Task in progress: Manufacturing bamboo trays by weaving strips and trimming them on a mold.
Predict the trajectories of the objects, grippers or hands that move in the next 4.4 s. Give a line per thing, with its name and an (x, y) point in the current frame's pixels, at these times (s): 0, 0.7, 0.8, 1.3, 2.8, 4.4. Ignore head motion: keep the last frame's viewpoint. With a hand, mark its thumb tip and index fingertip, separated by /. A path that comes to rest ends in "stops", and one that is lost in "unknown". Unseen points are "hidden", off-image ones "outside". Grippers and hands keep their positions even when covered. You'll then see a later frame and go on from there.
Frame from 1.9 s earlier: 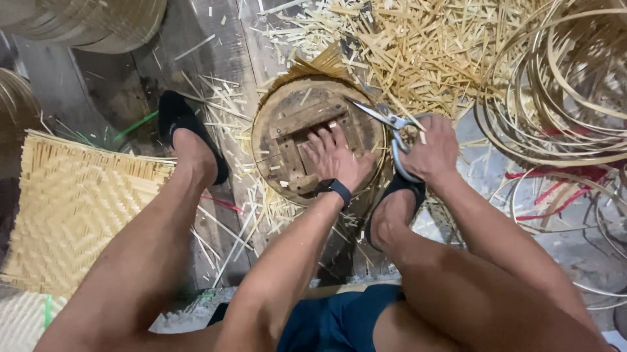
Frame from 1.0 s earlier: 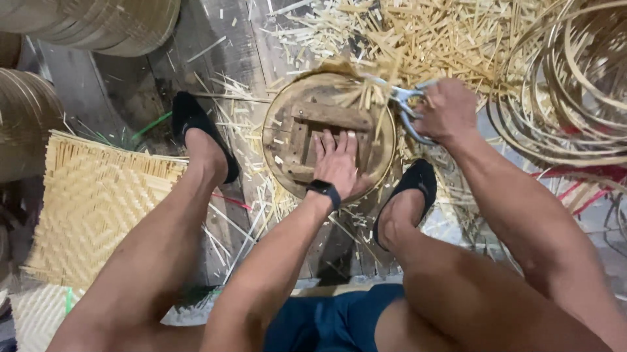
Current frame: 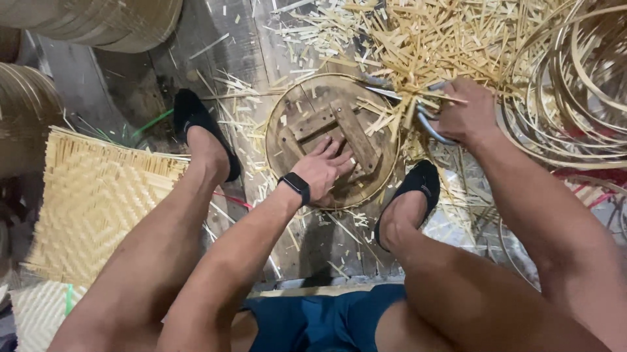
large metal scissors: (416, 100) (467, 83) (472, 82) (459, 80) stops
round wooden mold: (332, 140) (347, 148) (347, 148) (347, 148) (335, 118) hidden
round woven bamboo tray: (332, 140) (348, 145) (347, 146) (344, 147) (336, 117) (316, 98)
left hand: (325, 196)/(351, 163) (370, 77)/(367, 73) (381, 78)/(375, 71) (382, 88)/(366, 68) (313, 180)/(305, 184) (329, 119)/(309, 98)
right hand: (422, 115)/(442, 95) (449, 117)/(491, 98) (435, 132)/(461, 116) (401, 143)/(407, 147) (393, 149)/(400, 151) (409, 153)/(394, 162)

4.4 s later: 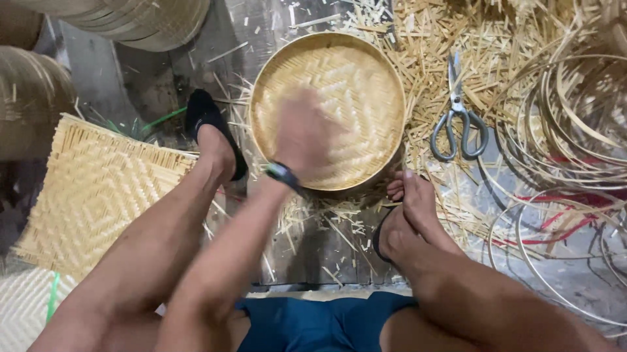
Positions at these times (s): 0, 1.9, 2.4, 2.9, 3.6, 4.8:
woven bamboo mat: (98, 200) (98, 200) (105, 203) (86, 202) (111, 195) (48, 197)

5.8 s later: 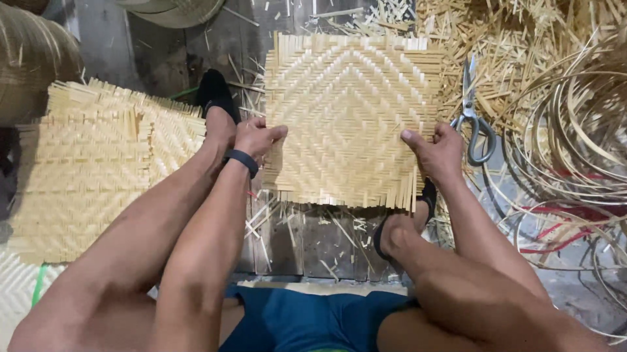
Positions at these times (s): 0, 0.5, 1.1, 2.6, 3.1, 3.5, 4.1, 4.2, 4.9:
thin bamboo hoop: hidden hidden hidden (409, 121) (406, 93) (371, 122) (341, 115) (342, 118) (345, 118)
left hand: (283, 125)/(268, 122) (298, 139)/(293, 140) (287, 130)/(273, 131) (277, 74)/(281, 103) (336, 123)/(358, 126) (263, 85)/(282, 96) (261, 100)/(264, 105) (274, 115)/(269, 110) (278, 115)/(271, 110)
right hand: (404, 135)/(423, 137) (344, 158)/(347, 126) (353, 158)/(355, 126) (577, 54)/(535, 102) (461, 71)/(417, 87) (498, 75)/(483, 119) (421, 111)/(426, 104) (415, 115)/(422, 108) (413, 114)/(419, 111)

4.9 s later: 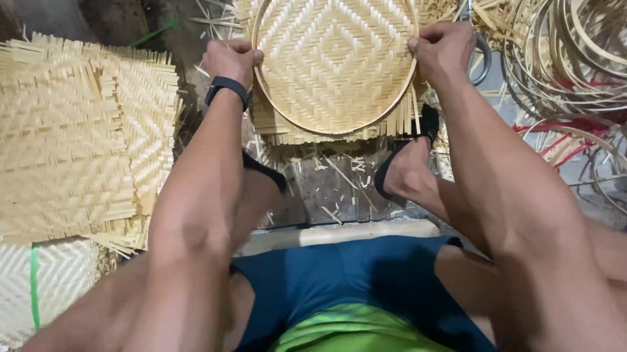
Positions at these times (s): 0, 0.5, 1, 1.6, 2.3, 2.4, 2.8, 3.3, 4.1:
woven bamboo mat: (335, 54) (335, 54) (339, 34) (333, 34) (337, 52) (335, 50) (326, 62) (323, 47) (359, 51)
thin bamboo hoop: (335, 51) (336, 50) (341, 39) (335, 49) (337, 60) (336, 58) (326, 63) (316, 49) (353, 57)
left hand: (258, 53)/(248, 48) (258, 54)/(250, 47) outside/(296, 0) outside outside outside (232, 12)/(234, 15) (242, 34)/(263, 45) (278, 26)/(262, 38)
right hand: (414, 39)/(420, 34) (417, 41)/(421, 37) (303, 122)/(306, 61) outside outside/(392, 20) outside/(393, 16) outside (437, 29)/(432, 40) (442, 47)/(444, 44)

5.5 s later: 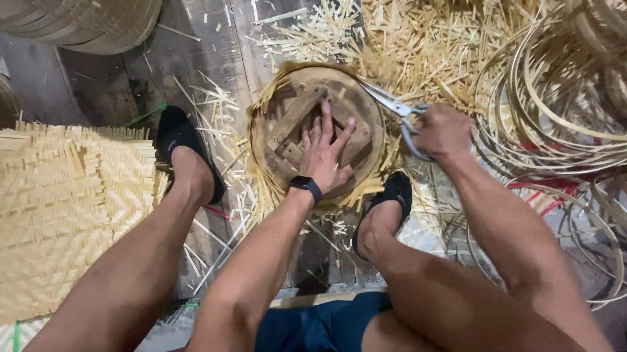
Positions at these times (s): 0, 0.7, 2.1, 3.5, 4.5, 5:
large metal scissors: (404, 112) (395, 103) (410, 107) (380, 99) (390, 104) (388, 91)
left hand: (348, 169)/(352, 117) (325, 191)/(356, 155) (364, 157)/(329, 116) (365, 155)/(320, 122) (331, 190)/(338, 144) (317, 196)/(337, 152)
right hand: (404, 130)/(424, 129) (408, 121)/(418, 106) (418, 125)/(435, 108) (395, 112)/(411, 94) (398, 118)/(422, 102) (396, 107)/(414, 79)

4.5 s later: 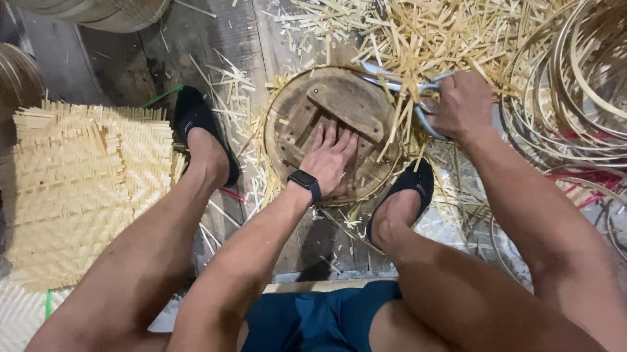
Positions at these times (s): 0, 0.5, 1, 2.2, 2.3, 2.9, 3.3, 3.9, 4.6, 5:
large metal scissors: (411, 91) (410, 77) (433, 126) (473, 80) (467, 81) stops
round wooden mold: (331, 135) (329, 134) (327, 135) (345, 135) (345, 135) (345, 135) (331, 135) (335, 122) (384, 82) (450, 137)
woven bamboo mat: (331, 135) (329, 133) (327, 135) (345, 135) (345, 138) (336, 139) (332, 136) (336, 121) (353, 66) (272, 70)
thin bamboo hoop: (331, 135) (329, 133) (327, 135) (345, 135) (345, 138) (336, 139) (332, 136) (336, 121) (353, 66) (272, 70)
left hand: (345, 182)/(353, 134) (329, 187)/(352, 142) (355, 169)/(347, 145) (345, 63)/(334, 54) (365, 57)/(357, 53) (330, 63)/(320, 69) (281, 99)/(275, 101) (297, 172)/(289, 175) (339, 146)/(312, 116) (215, 95)/(220, 83)
right hand: (420, 106)/(447, 89) (418, 95)/(440, 64) (431, 139)/(451, 125) (462, 102)/(501, 80) (418, 120)/(428, 118) (394, 143)/(407, 146) (393, 152)/(399, 152) (394, 149)/(402, 150) (401, 72)/(380, 81) (446, 122)/(423, 111)

